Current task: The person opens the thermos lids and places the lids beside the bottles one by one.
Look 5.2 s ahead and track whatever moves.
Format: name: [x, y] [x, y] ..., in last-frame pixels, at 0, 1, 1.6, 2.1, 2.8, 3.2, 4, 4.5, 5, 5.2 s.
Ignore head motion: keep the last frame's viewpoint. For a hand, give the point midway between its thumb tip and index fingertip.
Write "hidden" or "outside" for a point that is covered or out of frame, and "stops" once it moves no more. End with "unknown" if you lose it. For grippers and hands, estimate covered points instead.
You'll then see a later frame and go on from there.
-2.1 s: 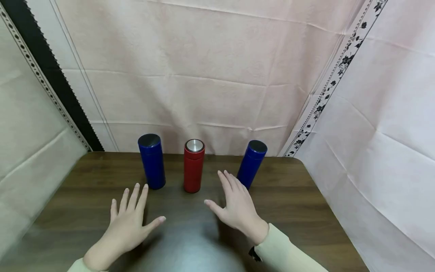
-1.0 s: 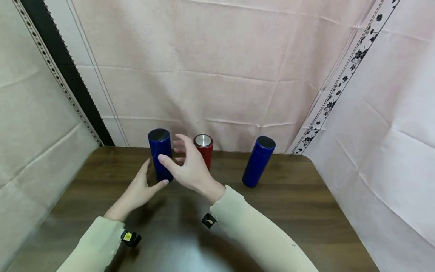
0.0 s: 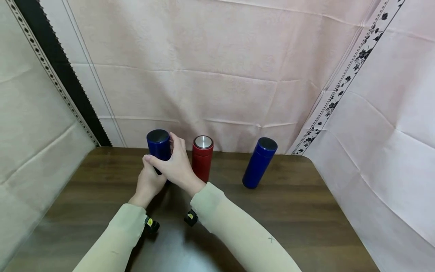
blue thermos bottle: [160, 160] [159, 180] [171, 192] [183, 204] [185, 206] [188, 201] [195, 197] [193, 201] [191, 202] [191, 196]
blue thermos lid: [158, 139] [160, 162] [199, 171] [221, 190] [220, 194] [223, 192] [226, 186] [223, 186] [224, 188] [223, 183]
left hand: [159, 163] [159, 180] [172, 191] [183, 203] [184, 207] [185, 201] [191, 200] [192, 203] [192, 201] [191, 196]
right hand: [158, 143] [159, 162] [189, 171] [216, 188] [213, 193] [216, 188] [219, 183] [215, 184] stops

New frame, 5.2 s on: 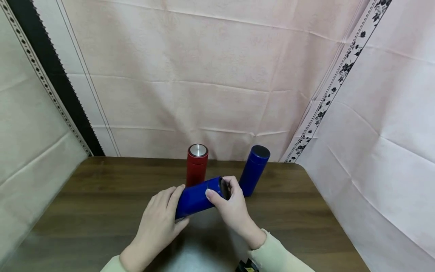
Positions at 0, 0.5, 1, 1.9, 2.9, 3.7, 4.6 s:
blue thermos bottle: [186, 203] [186, 212] [184, 218] [179, 213] [182, 216] stops
blue thermos lid: [218, 189] [217, 197] [216, 203] [215, 202] [213, 204] [210, 204] [208, 207]
left hand: [186, 202] [189, 211] [188, 216] [187, 213] [187, 214] [192, 212] [189, 215]
right hand: [211, 187] [208, 195] [208, 201] [207, 199] [206, 203] [201, 204] [200, 207]

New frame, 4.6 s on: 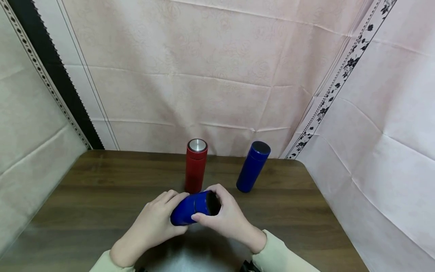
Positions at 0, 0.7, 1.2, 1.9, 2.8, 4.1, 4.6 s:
blue thermos bottle: [179, 212] [168, 207] stops
right hand: [198, 204] [202, 194] [200, 199] [202, 196] [202, 204] [201, 201] [199, 205]

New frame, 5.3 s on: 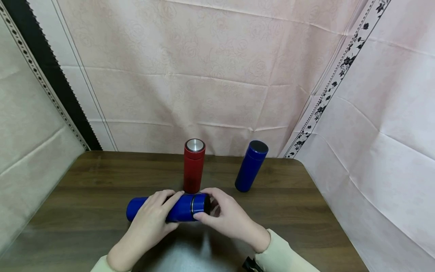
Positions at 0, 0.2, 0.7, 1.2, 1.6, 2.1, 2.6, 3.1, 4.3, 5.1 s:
blue thermos bottle: [163, 209] [162, 208] [162, 207] [161, 205] [156, 203] [155, 185] [147, 170] [143, 164] [143, 158] [142, 159]
blue thermos lid: [201, 206] [200, 207] [203, 208] [201, 202] [197, 200] [197, 198] [180, 197] [171, 198] [152, 198] [153, 202]
left hand: [181, 208] [180, 207] [181, 208] [177, 205] [171, 201] [159, 184] [148, 161] [143, 154] [140, 151] [130, 156]
right hand: [197, 204] [196, 205] [198, 205] [195, 204] [195, 206] [194, 198] [175, 192] [167, 195] [152, 200] [198, 190]

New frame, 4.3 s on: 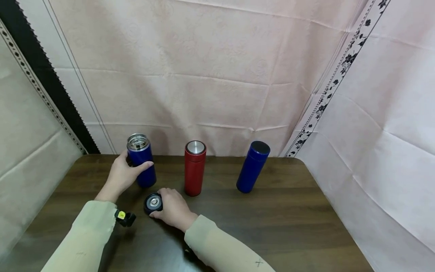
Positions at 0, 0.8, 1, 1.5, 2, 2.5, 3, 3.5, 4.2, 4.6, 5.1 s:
red thermos bottle: [194, 174] [194, 174] [194, 174] [194, 174] [194, 174] [194, 174] [196, 177] [193, 181] [177, 192] [173, 191] [182, 201]
red thermos lid with silver top: [195, 150] [195, 150] [195, 150] [195, 150] [195, 150] [196, 151] [199, 157] [209, 170] [215, 184] [217, 186] [216, 192]
left hand: [139, 154] [129, 160] [130, 165] [160, 172] [183, 169] [192, 166] [195, 170] [198, 180] [191, 190] [191, 191] [193, 200]
right hand: [152, 204] [200, 193] [208, 185] [211, 171] [204, 156] [194, 150] [197, 157] [207, 170] [208, 181] [206, 185] [207, 192]

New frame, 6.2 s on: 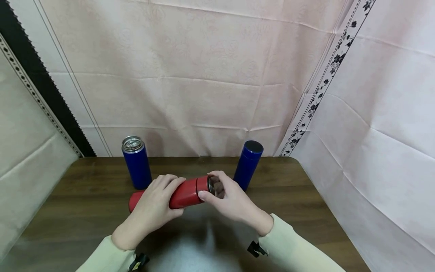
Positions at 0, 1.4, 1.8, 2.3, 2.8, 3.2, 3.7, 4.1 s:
right hand: [202, 185] [202, 188] stops

